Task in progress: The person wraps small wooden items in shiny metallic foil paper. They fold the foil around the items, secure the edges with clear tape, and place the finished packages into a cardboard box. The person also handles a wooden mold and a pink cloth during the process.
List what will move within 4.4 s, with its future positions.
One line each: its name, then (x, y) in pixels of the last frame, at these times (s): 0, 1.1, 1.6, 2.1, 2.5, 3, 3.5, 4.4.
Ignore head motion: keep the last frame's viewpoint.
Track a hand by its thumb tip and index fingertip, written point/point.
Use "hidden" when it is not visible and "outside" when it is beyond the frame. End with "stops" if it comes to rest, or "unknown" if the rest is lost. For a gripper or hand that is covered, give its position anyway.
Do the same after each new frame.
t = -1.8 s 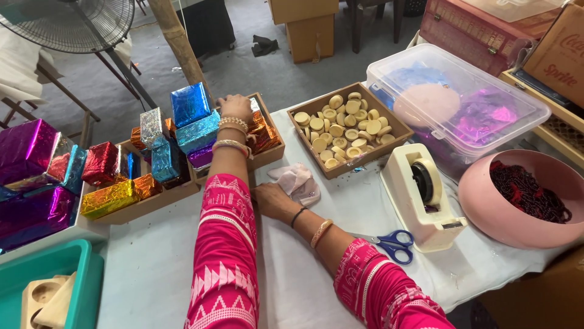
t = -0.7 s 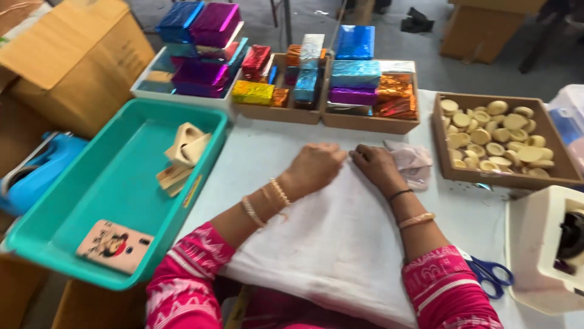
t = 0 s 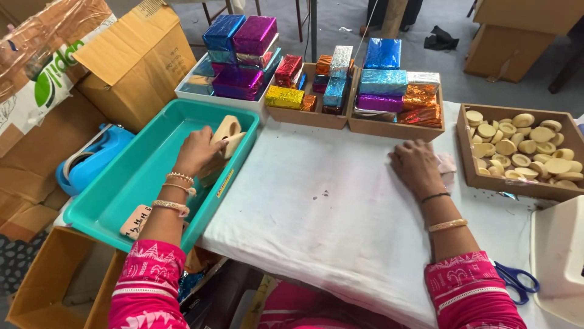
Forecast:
wooden box with swivel lid: (226, 137) (357, 175) (353, 173) (362, 183) (353, 169) (358, 170) (352, 173) (337, 139)
pink cloth: (444, 167) (360, 181) (365, 173) (386, 160) (378, 133) (381, 146) (380, 150) (347, 167)
left hand: (228, 142)/(210, 144) (349, 141)/(352, 146) (348, 143)/(347, 150) (348, 150)/(355, 151) (342, 138)/(350, 139) (349, 142)/(354, 143) (352, 144)/(359, 146) (319, 127)/(325, 125)
right hand: (389, 154)/(397, 155) (352, 164)/(354, 159) (362, 154)/(366, 154) (349, 158)/(355, 144) (342, 167)/(349, 137) (391, 138)/(393, 139) (384, 143)/(385, 148) (333, 178)/(336, 164)

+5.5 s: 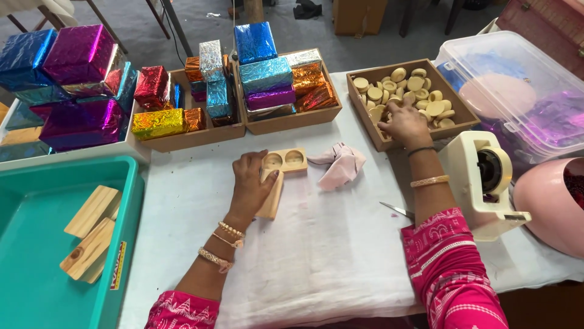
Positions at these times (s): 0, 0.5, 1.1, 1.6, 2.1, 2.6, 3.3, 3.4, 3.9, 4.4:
wooden box with swivel lid: (278, 175) (273, 190) stops
small round wooden cup: hidden hidden hidden hidden (384, 95) (328, 121) (286, 144) (284, 143) (286, 148) (296, 157)
left hand: (278, 176)/(266, 152) outside/(338, 317) outside/(328, 295) outside/(339, 297) (260, 199)/(276, 173) (278, 140)/(272, 123) (289, 151)/(290, 141) (287, 152)/(286, 142) (287, 151)/(288, 149) (302, 166)/(295, 145)
right hand: (375, 123)/(388, 108) (373, 127)/(385, 120) (377, 131)/(385, 124) (379, 131)/(387, 124) (377, 95)/(386, 90) (324, 114)/(328, 105) (293, 149)/(291, 135) (300, 149)/(296, 128) (383, 132)/(394, 120) (349, 99)/(343, 105)

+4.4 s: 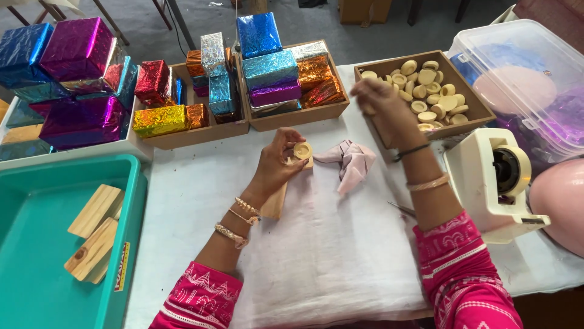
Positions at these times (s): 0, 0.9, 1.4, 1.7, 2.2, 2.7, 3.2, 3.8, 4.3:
pink cloth: (351, 164) (351, 164) (351, 164) (351, 164) (326, 147) (299, 161) (347, 156) (335, 176) (330, 178)
small round wooden cup: (302, 151) (288, 143) (275, 143) (290, 159) (285, 154) (286, 153) (287, 156) (294, 158) hidden
small round wooden cup: (369, 106) (331, 130) (310, 143) (296, 144) (294, 146) (296, 150) (299, 154) (301, 157) (296, 145)
left hand: (308, 160)/(301, 138) (299, 150)/(284, 126) (282, 141)/(280, 136) (297, 144)/(297, 143) (302, 157)/(297, 139) (305, 156)/(298, 137) (305, 164)/(302, 141) (293, 159)/(296, 150) (306, 149)/(305, 124)
right hand: (358, 89)/(352, 96) (300, 153)/(315, 160) (308, 150)/(304, 129) (297, 146)/(296, 132) (334, 148)/(326, 131) (301, 145)/(295, 128) (335, 134)/(320, 119) (305, 159)/(301, 154) (298, 148)/(304, 153)

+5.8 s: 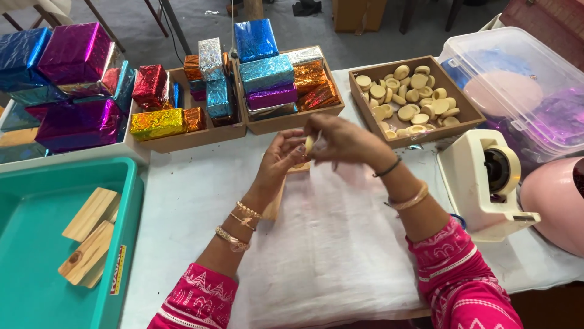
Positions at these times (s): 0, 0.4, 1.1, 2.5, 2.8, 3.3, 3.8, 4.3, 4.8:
wooden box with swivel lid: (277, 190) (277, 190) (277, 190) (288, 170) (292, 168) (292, 162) (294, 162) (281, 172) (281, 172)
pink cloth: (336, 160) (326, 140) (300, 151) (348, 183) (367, 177) (375, 159) stops
small round wooden cup: (309, 144) (296, 147) (289, 145) (297, 159) (297, 159) hidden hidden hidden hidden
clear plastic container lid: (518, 84) (518, 84) (518, 84) (518, 84) (518, 84) (518, 84) (518, 84) (582, 72) outside
left hand: (299, 147)/(301, 132) (291, 142)/(298, 136) (286, 141)/(286, 135) (288, 204)/(293, 157) (298, 180)/(291, 148) (299, 179)/(291, 152) (302, 176)/(292, 150) (332, 169)/(328, 144) (513, 130)/(515, 124)
right hand: (307, 156)/(310, 136) (315, 115)/(327, 109) (291, 159)/(297, 139) (304, 172)/(313, 152) (335, 167)/(330, 155) (331, 135)/(338, 120) (464, 83)/(471, 67) (524, 136)/(528, 110) (561, 106)/(570, 93)

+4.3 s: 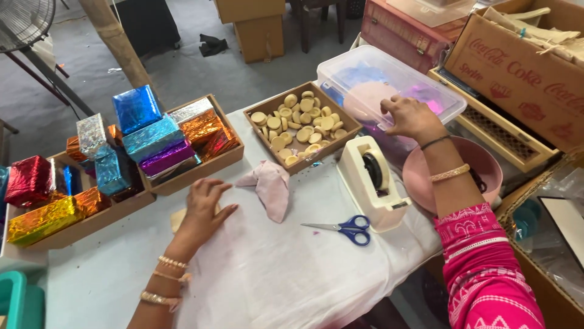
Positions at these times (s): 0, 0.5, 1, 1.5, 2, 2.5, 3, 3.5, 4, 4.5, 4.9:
magenta foil sheet: (423, 99) (423, 99) (412, 132) (400, 125) (403, 125) (397, 122) (387, 119) (366, 132) (296, 188) (242, 219) (233, 205)
clear plastic container lid: (388, 84) (388, 73) (388, 70) (391, 69) (393, 69) (382, 67) (392, 64) (396, 71) (377, 88) (344, 111) (344, 111)
left hand: (236, 206)/(226, 184) (370, 134)/(371, 128) (404, 133)/(420, 121) (386, 112)/(387, 109) (386, 120)/(388, 115) (390, 116)/(388, 112) (365, 108)/(364, 99) (333, 125)/(336, 119) (243, 152)/(245, 147) (201, 186)/(201, 182) (207, 193)/(198, 184)
right hand: (388, 132)/(385, 110) (398, 106)/(401, 95) (398, 99)/(403, 88) (399, 97)/(405, 88) (398, 101)/(404, 90) (397, 99)/(403, 88) (404, 95)/(409, 86) (394, 107)/(397, 96) (376, 129)/(375, 120) (272, 190)/(263, 164) (241, 188)/(231, 172)

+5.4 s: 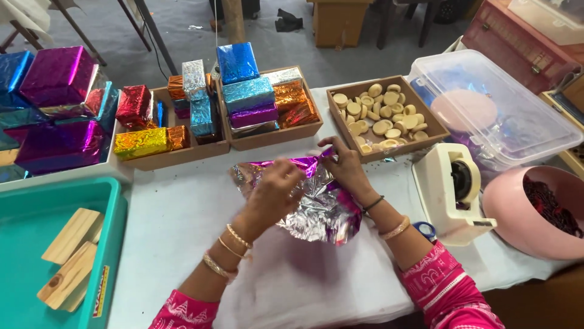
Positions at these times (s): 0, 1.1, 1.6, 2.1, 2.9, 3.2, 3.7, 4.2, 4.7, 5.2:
magenta foil sheet: (306, 196) (306, 197) (321, 196) (306, 191) (301, 212) (307, 214) (316, 217) (314, 220) (314, 209) (303, 213)
left hand: (300, 189)/(301, 176) (295, 238)/(319, 200) (294, 230)/(320, 200) (290, 243)/(293, 230) (275, 233)/(274, 228) (275, 234)/(273, 229) (279, 229)/(278, 225) (287, 233)/(286, 222) (287, 233)/(286, 218) (258, 218)/(260, 207)
right hand: (324, 158)/(322, 143) (349, 215)/(350, 206) (373, 169)/(369, 195) (325, 210)/(323, 204) (301, 236)/(293, 219) (305, 237)/(299, 227) (302, 232)/(294, 213) (303, 228)/(302, 212) (316, 210)/(311, 202) (315, 211)/(306, 203)

